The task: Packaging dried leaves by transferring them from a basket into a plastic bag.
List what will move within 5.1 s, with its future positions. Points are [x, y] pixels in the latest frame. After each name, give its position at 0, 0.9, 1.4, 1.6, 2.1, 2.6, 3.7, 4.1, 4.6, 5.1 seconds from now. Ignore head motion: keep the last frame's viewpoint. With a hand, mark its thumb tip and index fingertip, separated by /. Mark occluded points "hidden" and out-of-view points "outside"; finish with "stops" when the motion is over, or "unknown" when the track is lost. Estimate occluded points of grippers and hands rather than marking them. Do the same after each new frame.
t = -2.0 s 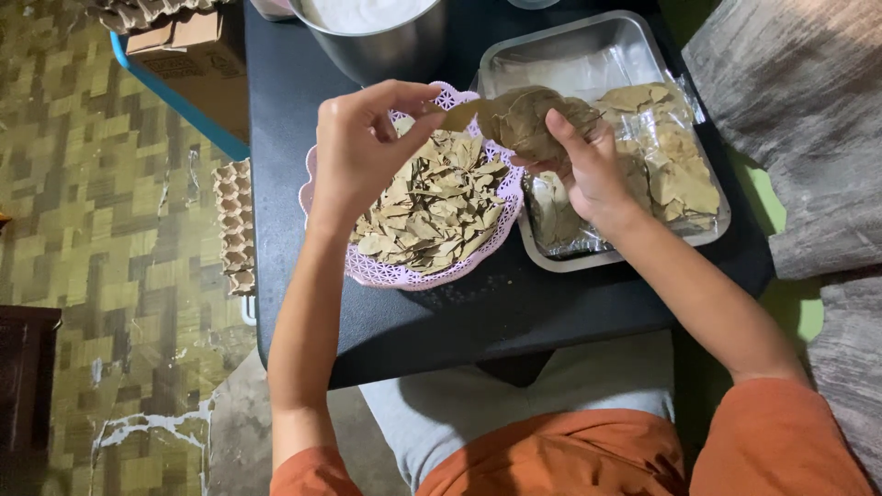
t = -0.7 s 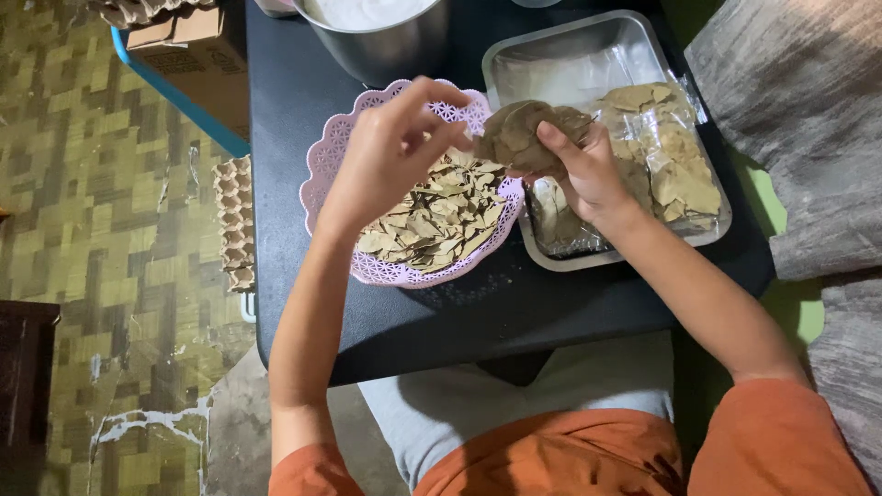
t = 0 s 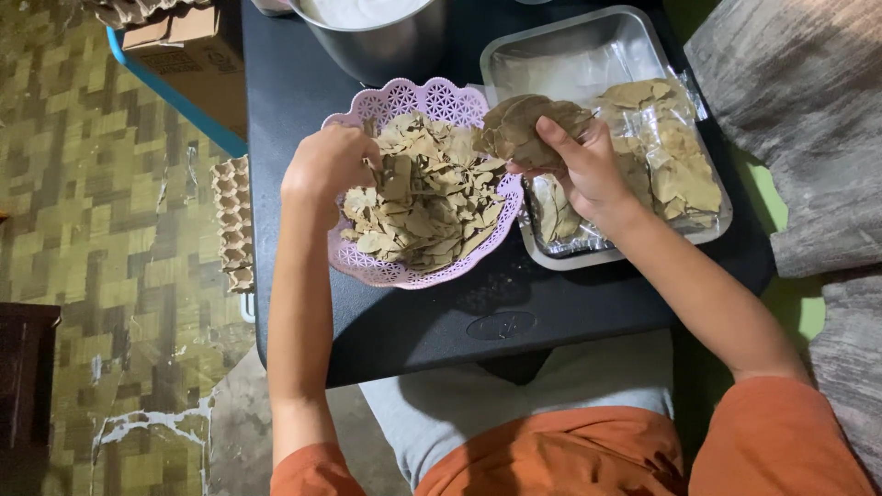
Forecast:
broad dried bay leaf: hidden [436, 115] [461, 104] [475, 107] [494, 114] hidden hidden hidden hidden hidden
left hand: [368, 179]/[378, 175] [423, 115]/[425, 93] [436, 95]/[421, 107] [449, 100]/[432, 118] [476, 121]/[478, 110] [476, 123]/[463, 116] [448, 118]/[444, 133] [356, 187]/[366, 184] [353, 206]/[363, 190] [404, 224]/[397, 197]

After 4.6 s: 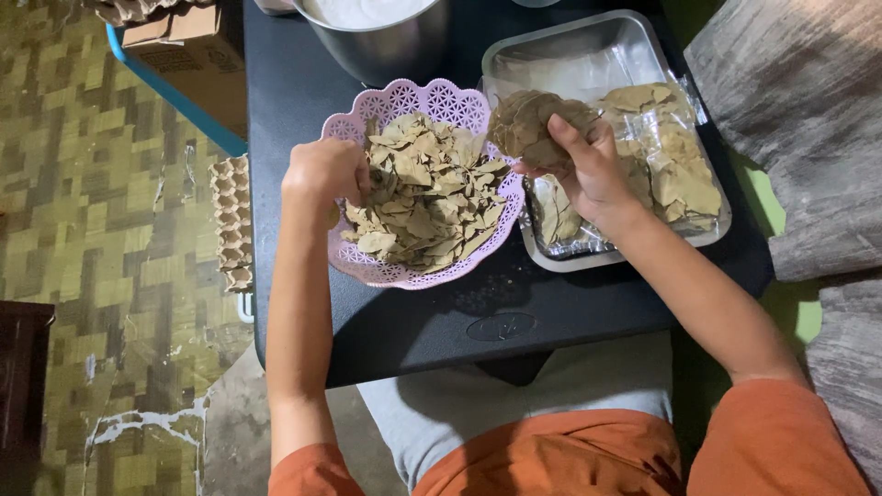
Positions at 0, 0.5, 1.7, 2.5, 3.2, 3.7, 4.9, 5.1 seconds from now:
small dried bay leaf: hidden hidden hidden [480, 111] [501, 136] hidden hidden hidden
left hand: [354, 205]/[364, 189] [405, 224]/[398, 197] [449, 211]/[451, 204] [459, 102]/[464, 86] [475, 109]/[488, 130] [494, 139]/[484, 142] [433, 227]/[432, 217] [443, 236]/[440, 218]

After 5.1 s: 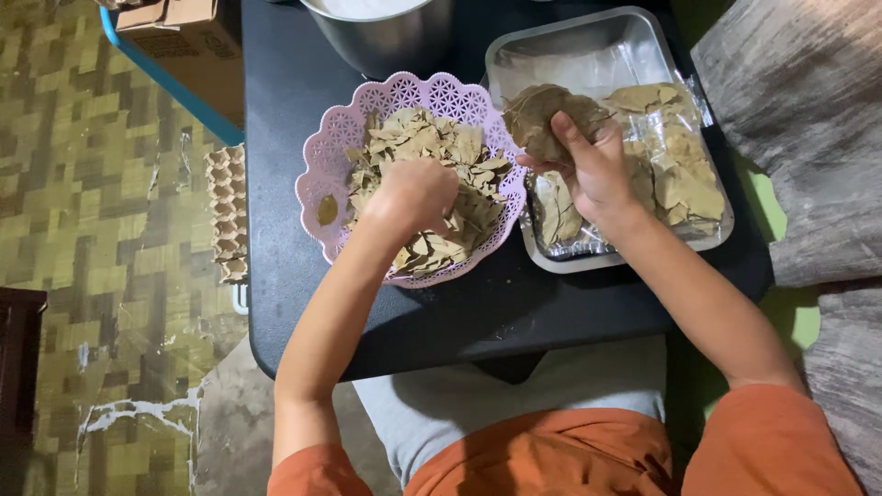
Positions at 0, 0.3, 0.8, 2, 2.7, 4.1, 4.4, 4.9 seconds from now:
oval dried bay leaf: hidden [445, 210] [428, 75] [504, 130] [504, 134] [504, 131] [503, 130] [504, 119]
oval dried bay leaf: hidden hidden hidden hidden hidden [455, 160] [452, 110] [458, 67]
left hand: [442, 234]/[439, 216] [440, 195]/[443, 202] [396, 61]/[397, 64] [436, 86]/[425, 119] [428, 206]/[428, 196] [465, 164]/[466, 163] [437, 101]/[450, 94] [431, 58]/[429, 57]
right hand: [556, 110]/[545, 124] [559, 107]/[545, 123] [564, 113]/[553, 113] [558, 119]/[543, 116] [560, 109]/[544, 123] [562, 105]/[546, 119] [559, 118]/[558, 113] [563, 115]/[582, 110]

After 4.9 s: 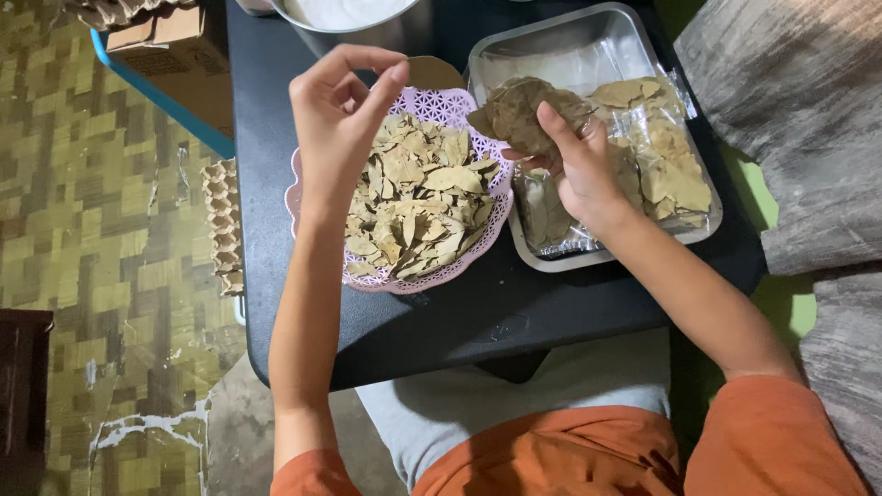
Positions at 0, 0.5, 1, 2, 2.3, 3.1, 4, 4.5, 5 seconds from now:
clear plastic bag filled with dried leaves: [533, 116] [533, 119] [524, 125] [523, 135] [480, 117] [516, 105] [551, 182] [552, 195] [556, 218]
oval dried bay leaf: [431, 74] [463, 95] [487, 104] [489, 111] hidden hidden hidden hidden hidden
left hand: [403, 67]/[403, 66] [438, 86]/[425, 104] [467, 107]/[466, 100] [470, 125]/[472, 119] [421, 105]/[424, 104] [492, 85]/[495, 82] [555, 112]/[551, 129] [546, 109]/[536, 131] [606, 128]/[561, 135]
right hand: [543, 115]/[565, 109] [543, 119]/[552, 108] [533, 126]/[524, 120] [525, 127]/[515, 131] [570, 109]/[549, 56] [637, 47]/[623, 16] [663, 41]/[637, 12] [664, 40]/[635, 14] [666, 40]/[632, 18]

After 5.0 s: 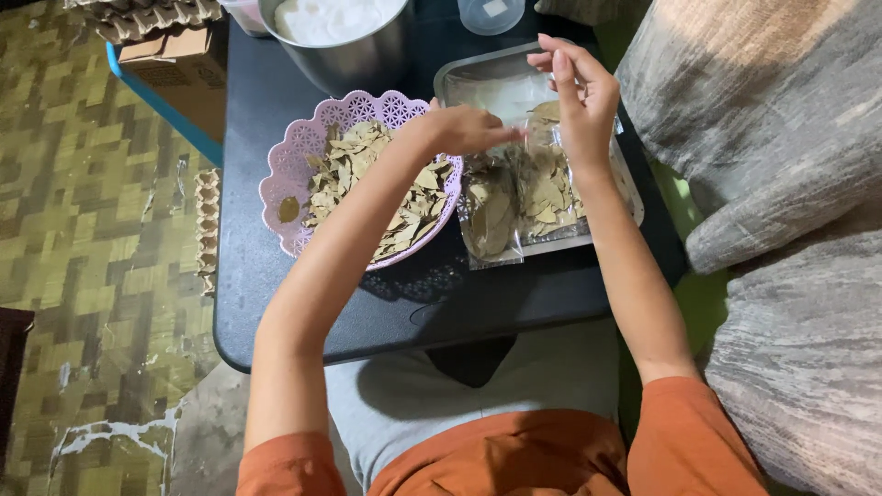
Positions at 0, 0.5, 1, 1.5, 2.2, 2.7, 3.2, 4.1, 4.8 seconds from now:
clear plastic bag filled with dried leaves: [491, 207] [490, 212] [487, 139] [528, 147] [537, 183] stops
left hand: [529, 130]/[504, 141] [487, 204]/[475, 174] [466, 96]/[470, 103] [505, 83]/[522, 87] [520, 97]/[520, 85] [474, 99]/[486, 79] [491, 119]/[479, 98] [407, 90]/[407, 95] [447, 65]/[454, 62]
right hand: [560, 56]/[539, 39] [499, 244]/[469, 106] [510, 196]/[492, 76] [585, 53]/[599, 17] [565, 63]/[575, 24] [569, 63]/[571, 29] [555, 70]/[550, 42] [481, 314]/[458, 312] [538, 331]/[515, 321]

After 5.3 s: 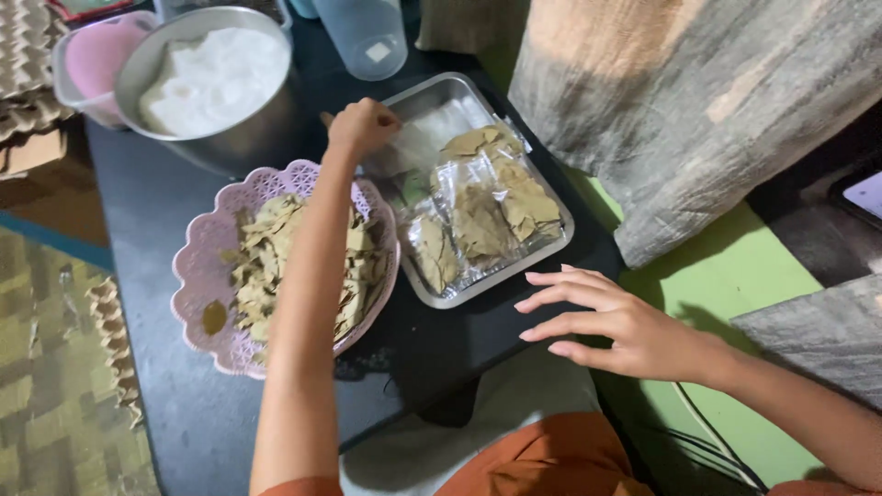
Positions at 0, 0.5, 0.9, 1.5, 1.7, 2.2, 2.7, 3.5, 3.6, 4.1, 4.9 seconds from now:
empty clear plastic bag: hidden [437, 133] [432, 130] [408, 93] [376, 115] [338, 174] [348, 212] [359, 206] [359, 207] [365, 189] [398, 202]
left hand: [390, 127]/[397, 127] [420, 148]/[404, 128] [398, 103]/[399, 105] [386, 123]/[386, 116] [357, 157]/[355, 157] [336, 215]/[324, 181] [329, 206]/[312, 198] [340, 228]/[348, 222] [340, 228]/[350, 223] [310, 225]/[355, 205] [332, 233]/[367, 211]
right hand: [556, 350]/[526, 343] [572, 338]/[543, 329] [570, 336]/[539, 325] [554, 298]/[529, 295] [521, 273]/[491, 256] [362, 155]/[362, 156] [340, 215]/[341, 203] [347, 218]/[342, 191] [347, 215]/[342, 196] [356, 240]/[360, 164] [417, 217]/[384, 171]

